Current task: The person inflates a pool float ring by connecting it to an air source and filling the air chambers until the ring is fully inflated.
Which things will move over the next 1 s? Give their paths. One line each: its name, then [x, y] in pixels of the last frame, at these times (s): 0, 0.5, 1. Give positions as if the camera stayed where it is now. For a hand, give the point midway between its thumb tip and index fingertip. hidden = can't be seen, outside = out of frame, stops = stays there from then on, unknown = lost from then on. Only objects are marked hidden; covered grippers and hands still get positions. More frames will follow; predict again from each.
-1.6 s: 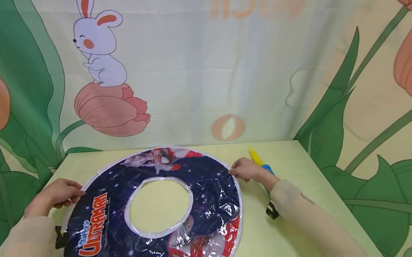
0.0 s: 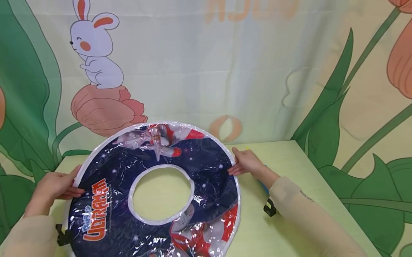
inflatable pool ring with Ultraman print and white back: [158, 196] [160, 189] [159, 181]

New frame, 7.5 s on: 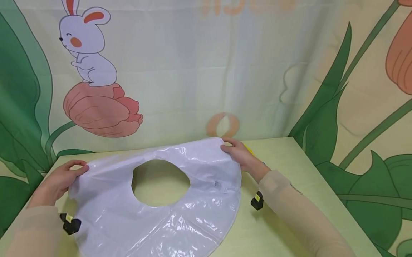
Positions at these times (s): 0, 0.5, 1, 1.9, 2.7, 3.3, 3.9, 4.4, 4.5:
inflatable pool ring with Ultraman print and white back: [158, 194] [159, 195] [160, 194] [160, 200] [159, 203] [156, 205] stops
right hand: [214, 141] [214, 149] [216, 147] [209, 165] [210, 171] [209, 175] [207, 172] [214, 175] [213, 178]

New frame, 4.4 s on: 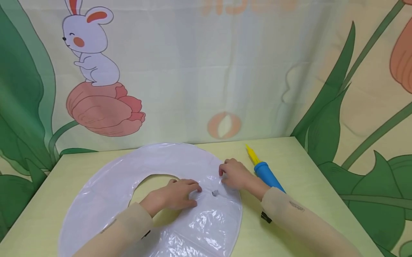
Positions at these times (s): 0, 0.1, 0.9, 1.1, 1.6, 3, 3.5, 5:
left hand: [195, 190] [196, 190] [196, 192] [198, 191] [202, 186] [203, 184] [203, 184] [208, 187]
right hand: [215, 174] [215, 177] [214, 189] [214, 189] [213, 186] [209, 182] [212, 183] [248, 160]

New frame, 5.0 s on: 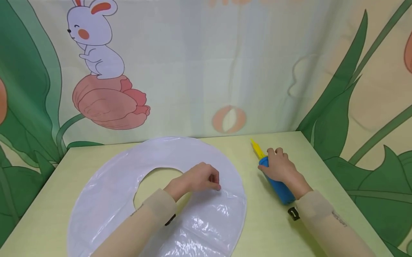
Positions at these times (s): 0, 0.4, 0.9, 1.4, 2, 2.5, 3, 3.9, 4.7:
inflatable pool ring with Ultraman print and white back: [162, 197] [162, 197] [162, 197] [158, 197] [148, 197] [143, 197] stops
blue hand pump with yellow nozzle: [273, 174] [273, 174] [272, 173] [268, 167] [258, 167] [253, 175] [250, 182] [250, 176] [247, 174]
left hand: [212, 182] [209, 180] [207, 182] [202, 182] [193, 182] [189, 181] [189, 181] [193, 183] [196, 181]
right hand: [253, 155] [254, 161] [256, 164] [250, 157] [241, 160] [237, 171] [234, 177] [237, 174] [237, 173]

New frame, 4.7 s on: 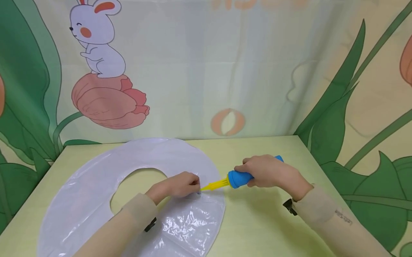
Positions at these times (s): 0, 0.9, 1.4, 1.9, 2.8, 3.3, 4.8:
inflatable pool ring with Ultraman print and white back: [138, 197] [126, 198] [125, 198] [122, 197] [122, 198] [122, 196] [110, 195]
blue hand pump with yellow nozzle: [245, 176] [237, 180] [236, 181] [234, 183] [232, 184] [234, 180] [219, 178]
left hand: [194, 183] [184, 178] [184, 176] [181, 175] [181, 180] [181, 174] [197, 175]
right hand: [235, 175] [224, 176] [223, 177] [221, 177] [220, 178] [220, 175] [211, 172]

